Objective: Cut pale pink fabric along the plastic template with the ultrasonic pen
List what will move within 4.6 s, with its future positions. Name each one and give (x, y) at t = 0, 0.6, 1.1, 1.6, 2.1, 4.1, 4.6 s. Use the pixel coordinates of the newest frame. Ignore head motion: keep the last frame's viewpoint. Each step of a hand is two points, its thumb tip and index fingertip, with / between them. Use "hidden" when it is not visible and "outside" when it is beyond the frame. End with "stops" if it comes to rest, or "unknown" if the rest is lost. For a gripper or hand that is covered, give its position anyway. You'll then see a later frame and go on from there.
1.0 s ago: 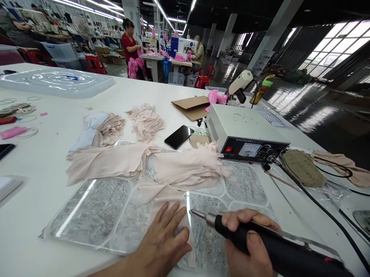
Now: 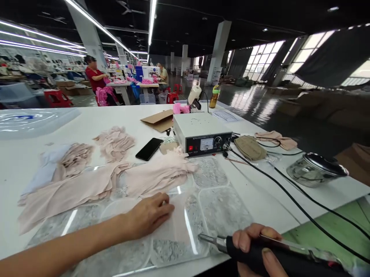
black ultrasonic cutting pen: (280, 259) outside outside outside outside hidden (267, 264)
pale pink fabric piece: (156, 219) (158, 227) (158, 223) (157, 226) (158, 225) (155, 231) (157, 230)
left hand: (168, 213)/(174, 211) (187, 210)/(186, 216) (189, 212)/(191, 216) (193, 215)/(195, 219) (192, 212)/(193, 216) (193, 222)/(197, 224) (193, 222)/(198, 224)
right hand: (262, 242)/(262, 236) (282, 259)/(278, 246) (273, 258)/(271, 248) (277, 262)/(275, 253) (271, 253)/(270, 244) unknown

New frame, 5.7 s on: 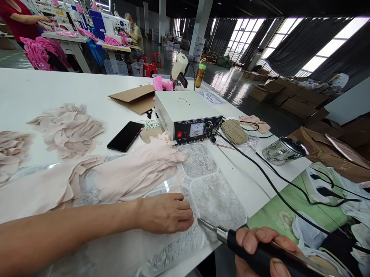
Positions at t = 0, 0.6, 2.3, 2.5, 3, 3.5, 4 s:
black ultrasonic cutting pen: (272, 256) (275, 260) (295, 274) (293, 271) (296, 273) stops
pale pink fabric piece: (145, 242) (145, 243) (163, 235) (165, 236) stops
left hand: (188, 221)/(189, 223) (189, 221)/(189, 223) (179, 218)/(190, 213) (184, 224)/(192, 219) (184, 225)/(193, 220) (184, 224)/(193, 218) (180, 222)/(188, 217)
right hand: (277, 253)/(279, 245) (278, 256)/(278, 250) (272, 252)/(272, 247) (272, 251)/(272, 245) (276, 253)/(274, 247) (272, 252)/(271, 246) (272, 252)/(270, 250)

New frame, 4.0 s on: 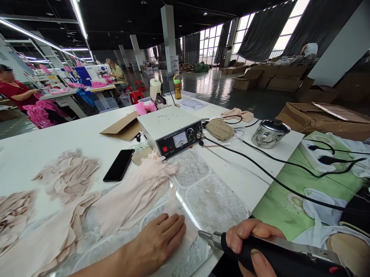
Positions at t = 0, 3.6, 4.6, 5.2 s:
black ultrasonic cutting pen: (279, 257) (245, 243) (237, 235) (231, 230)
pale pink fabric piece: (166, 254) (159, 275) stops
left hand: (176, 237)/(187, 229) (178, 246)/(193, 234) (179, 244)/(191, 232) (178, 247)/(190, 231)
right hand: (255, 243)/(255, 241) (248, 244)/(247, 239) (234, 232)/(235, 230) (225, 225)/(226, 223)

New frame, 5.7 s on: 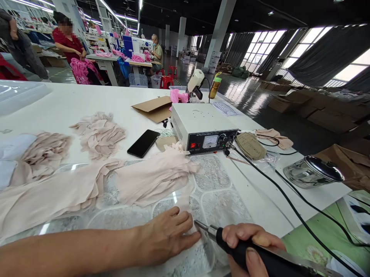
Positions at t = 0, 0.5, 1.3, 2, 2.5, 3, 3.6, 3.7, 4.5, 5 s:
black ultrasonic cutting pen: (265, 258) outside outside (282, 270) (292, 276) (291, 263) (279, 257) (274, 254) (278, 257) (274, 256)
pale pink fabric piece: (163, 256) (180, 266) (180, 260) (178, 258) (179, 261) (177, 257) (171, 255) (171, 256) (168, 255) (159, 265)
left hand: (187, 243)/(200, 234) (188, 254)/(202, 249) (185, 247)/(196, 240) (185, 246)/(195, 238) (182, 252)/(193, 247) (179, 244)/(192, 236) (182, 243)/(188, 236) (181, 243)/(186, 236) (181, 240)/(183, 237) (179, 256)/(185, 247)
right hand: (249, 241)/(255, 246) outside outside/(280, 276) (254, 249)/(259, 248) (264, 252)/(268, 251) (257, 239)/(257, 233) (253, 236)/(254, 230) stops

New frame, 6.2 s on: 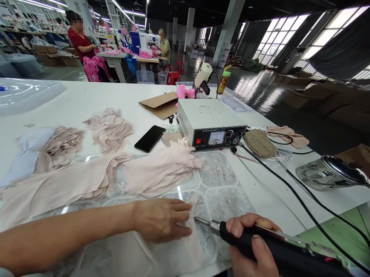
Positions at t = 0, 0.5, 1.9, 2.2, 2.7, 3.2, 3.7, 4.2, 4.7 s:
black ultrasonic cutting pen: (277, 251) hidden (271, 232) (274, 232) (273, 254) (268, 253) (268, 246) (270, 241) (271, 236)

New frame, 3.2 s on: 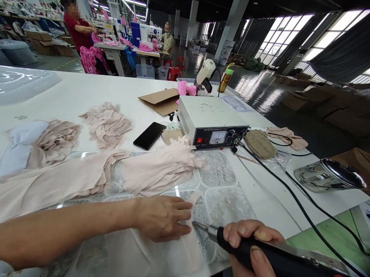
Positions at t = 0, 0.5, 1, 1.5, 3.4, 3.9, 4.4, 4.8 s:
black ultrasonic cutting pen: (272, 258) (272, 251) (274, 246) (275, 241) hidden hidden outside outside
pale pink fabric piece: (161, 249) (158, 246) (159, 245) (159, 245) (70, 262) stops
pale pink fabric piece: hidden hidden hidden hidden (154, 178) (156, 170) (161, 178) (168, 225)
left hand: (181, 238)/(188, 232) (179, 237)/(188, 231) (181, 236)/(189, 231) (180, 237)/(190, 231) (171, 166)/(173, 158) (171, 162)/(172, 155) (184, 193)/(183, 197) (186, 223)/(181, 217)
right hand: (255, 240)/(259, 239) (254, 233)/(257, 232) (251, 228)/(255, 227) (247, 221)/(252, 221) unknown

